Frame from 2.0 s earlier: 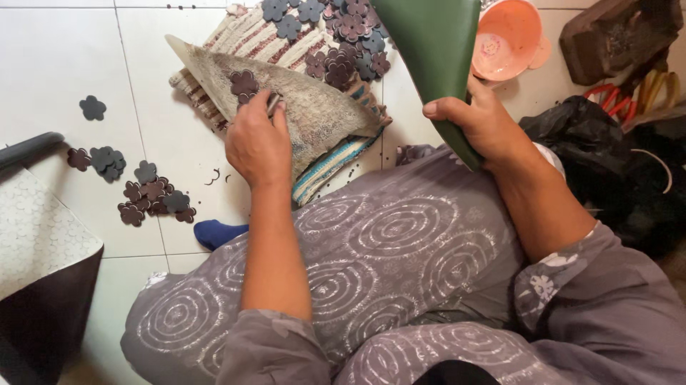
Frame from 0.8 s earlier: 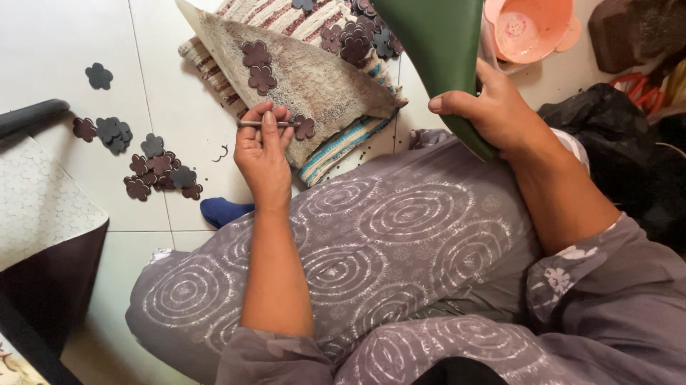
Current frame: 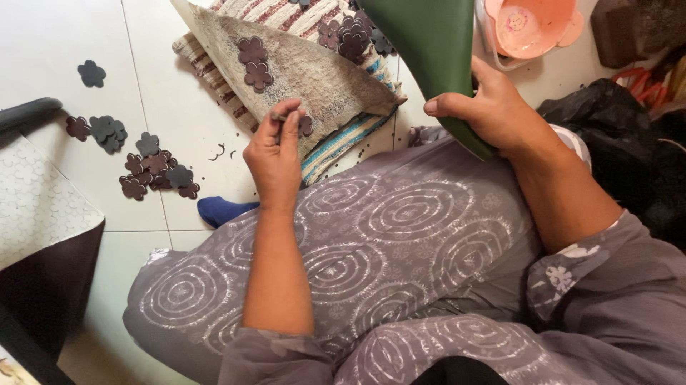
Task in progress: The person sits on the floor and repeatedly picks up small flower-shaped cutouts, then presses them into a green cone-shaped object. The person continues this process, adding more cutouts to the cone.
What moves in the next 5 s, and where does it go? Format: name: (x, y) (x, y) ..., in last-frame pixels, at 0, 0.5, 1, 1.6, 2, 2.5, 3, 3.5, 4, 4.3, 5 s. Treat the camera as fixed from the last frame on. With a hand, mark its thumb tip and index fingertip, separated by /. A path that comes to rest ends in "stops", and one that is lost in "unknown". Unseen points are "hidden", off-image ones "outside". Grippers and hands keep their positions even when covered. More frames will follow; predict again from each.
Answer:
green plastic shoe last: (433, 53) (421, 54) (552, 78) (604, 94) (462, 35) (375, 100) (376, 114) (447, 37) (487, 11) (477, 5) (429, 23)
thin metal hole punch: (281, 118) (295, 120) (315, 102) (322, 101) (321, 102) (304, 98) (287, 104) (297, 120) (297, 87) (254, 44) (234, 89)
brown flower cutout: (305, 125) hidden hidden hidden hidden hidden hidden (309, 118) (323, 90) hidden hidden
brown flower cutout: (257, 76) (257, 76) (257, 76) (257, 76) (257, 76) (257, 76) (257, 76) (257, 76) (257, 76) (261, 79) (269, 85)
left hand: (295, 114)/(295, 101) (308, 120)/(307, 107) (319, 113)/(316, 94) (325, 107)/(324, 89) (323, 111)/(322, 93) (312, 104)/(312, 95) (289, 100)/(297, 89) (313, 127)/(291, 102) (320, 90)/(312, 90) (273, 40)/(255, 21) (259, 88)/(252, 88)
right hand: (433, 104)/(433, 73) (431, 133)/(418, 79) (386, 193)/(380, 113) (406, 199)/(403, 107) (416, 182)/(424, 121) (414, 167)/(408, 75) (411, 175)/(406, 87) (440, 102)/(446, 50) (466, 63)/(468, 57) (461, 65)/(463, 57) (424, 93)/(427, 64)

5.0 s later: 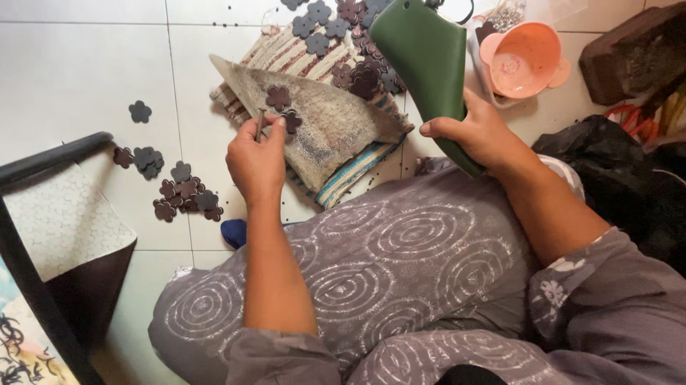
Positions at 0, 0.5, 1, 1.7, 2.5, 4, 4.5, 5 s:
green plastic shoe last: (431, 70) (416, 82) (410, 94) (404, 96) (349, 151) (384, 167) (380, 168) (453, 79)
thin metal hole punch: (259, 125) (277, 150) (287, 153) (298, 158) hidden (311, 145) (271, 153) (315, 163)
brown flower cutout: (290, 122) (314, 165) (314, 165) (314, 165) hidden hidden hidden (323, 163)
left hand: (282, 124)/(275, 124) (290, 142)/(290, 139) (296, 155)/(292, 148) (308, 160)/(310, 155) (324, 157)/(321, 144) (317, 151)/(316, 145) (281, 151)/(282, 142) (324, 165)/(310, 150)
right hand: (428, 128)/(431, 103) (419, 143)/(426, 107) (418, 149)/(426, 111) (418, 156)/(426, 114) (386, 215)/(384, 148) (417, 224)/(411, 146) (411, 221)/(408, 146) (453, 127)/(453, 115)

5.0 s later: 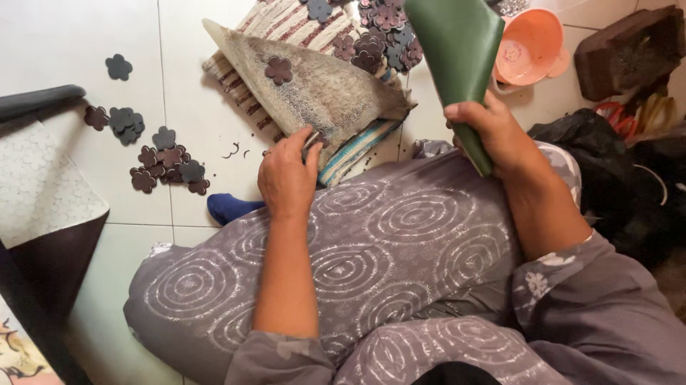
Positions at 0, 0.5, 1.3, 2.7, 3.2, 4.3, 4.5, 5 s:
green plastic shoe last: (459, 62) (475, 51) (458, 58) (447, 73) (414, 81) (586, 134) (354, 127) (359, 114)
thin metal hole punch: (311, 140) (306, 47) (290, 124) (287, 128) (306, 131) (330, 121) (326, 120) (316, 120)
brown flower cutout: (279, 71) (292, 92) (314, 126) (319, 136) stops
left hand: (319, 144)/(306, 126) (330, 43)/(314, 21) (307, 128)/(298, 126) (299, 127)/(295, 123) (314, 134)/(315, 125) (330, 128)/(326, 113) (328, 133)/(328, 125) (325, 130)/(325, 121)
right hand: (456, 110)/(454, 99) (466, 100)/(462, 96) (455, 100)/(449, 104) (443, 110)/(440, 109) (420, 154)/(418, 107) (409, 224)/(422, 116) (388, 201)/(399, 123) (389, 195)/(400, 125)

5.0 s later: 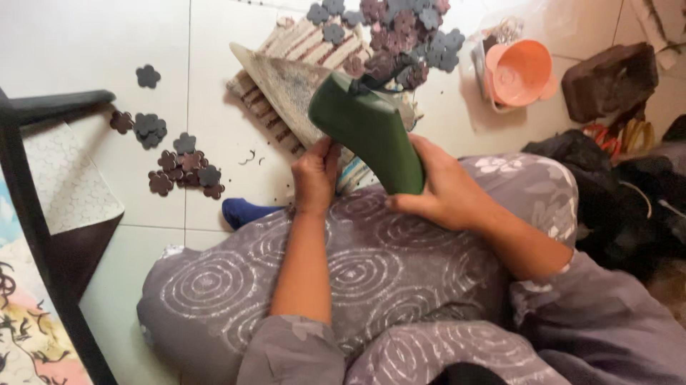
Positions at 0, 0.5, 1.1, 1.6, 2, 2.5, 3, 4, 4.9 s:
green plastic shoe last: (370, 128) (392, 155) (405, 120) (457, 93) (445, 98) (438, 102) (435, 104) (567, 153) (395, 145)
thin metal hole punch: (327, 134) (317, 134) (301, 147) (309, 145) (304, 148) (302, 138) (304, 135) (336, 137) (316, 132)
left hand: (335, 144)/(335, 136) (327, 140)/(328, 132) (308, 148)/(305, 134) (323, 146)/(313, 141) (311, 140)/(308, 139) (310, 137)/(313, 130) (316, 138)/(319, 130) (338, 145)/(335, 130) (325, 138)/(324, 131)
right hand: (397, 204)/(406, 140) (419, 209)/(424, 134) (427, 187)/(431, 130) (456, 130)/(453, 125) (446, 137)/(438, 124) (442, 141)/(433, 123) (440, 143)/(431, 123) (432, 212)/(447, 135) (423, 215)/(430, 136)

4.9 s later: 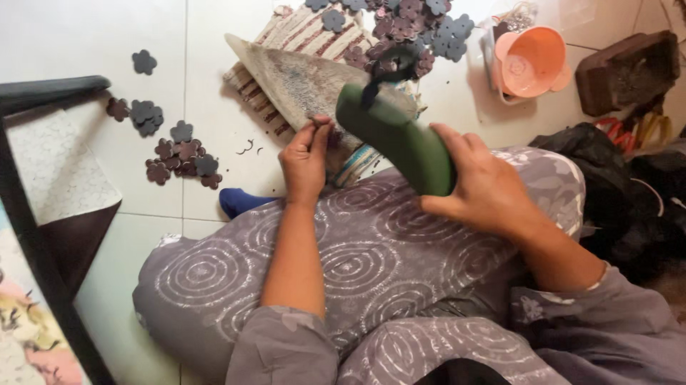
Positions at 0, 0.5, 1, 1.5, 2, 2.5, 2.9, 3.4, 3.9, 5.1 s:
green plastic shoe last: (397, 137) (387, 155) (465, 81) (484, 70) (465, 73) (455, 70) (453, 68) (450, 70) (445, 72) (420, 93)
thin metal hole punch: (316, 122) (275, 130) (318, 142) (331, 75) (180, 137) (160, 157) (144, 158) (165, 146) (170, 149) (273, 112)
brown flower cutout: (333, 137) (333, 137) (329, 141) (361, 59) hidden hidden hidden hidden hidden hidden
brown flower cutout: hidden hidden hidden hidden hidden hidden hidden hidden (179, 159) (277, 121)
left hand: (326, 128)/(325, 120) (277, 123)/(281, 116) (328, 145)/(317, 133) (358, 77)/(346, 79) (201, 125)/(200, 118) (207, 154)/(170, 150) (192, 139)/(150, 150) (205, 143)/(176, 146) (201, 144)/(184, 147) (295, 121)/(278, 106)
right hand: (423, 209)/(433, 127) (415, 210)/(420, 138) (469, 118)/(457, 122) (483, 107)/(459, 116) (467, 116)/(456, 121) (462, 116)/(457, 112) (462, 116)/(458, 112) (459, 119)/(456, 115) (455, 123)/(452, 115) (427, 145)/(424, 119)

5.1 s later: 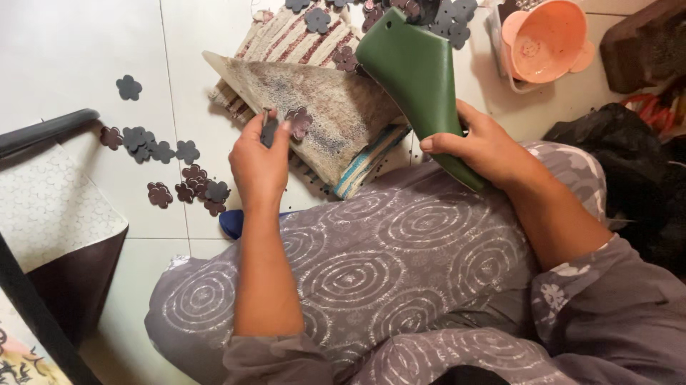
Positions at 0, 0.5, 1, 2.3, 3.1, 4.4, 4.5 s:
green plastic shoe last: (418, 86) (417, 84) (411, 85) (408, 85) (351, 96) (375, 90) (376, 86)
thin metal hole punch: (265, 120) (311, 142) hidden (285, 127) (488, 51) (320, 18) (293, 40)
brown flower cutout: (269, 130) (317, 137) (322, 152) stops
brown flower cutout: (299, 122) (297, 121) (297, 121) (340, 138) stops
left hand: (288, 127)/(270, 112) (319, 142)/(317, 126) (309, 139)/(292, 119) (294, 120)/(290, 103) (487, 55)/(494, 51) (340, 8)/outside (300, 26)/(244, 1)
right hand: (429, 142)/(426, 112) (428, 140)/(426, 114) (426, 142)/(424, 116) (418, 143)/(418, 114) (383, 139)/(379, 135) (378, 151)/(405, 101) (380, 149)/(407, 98)

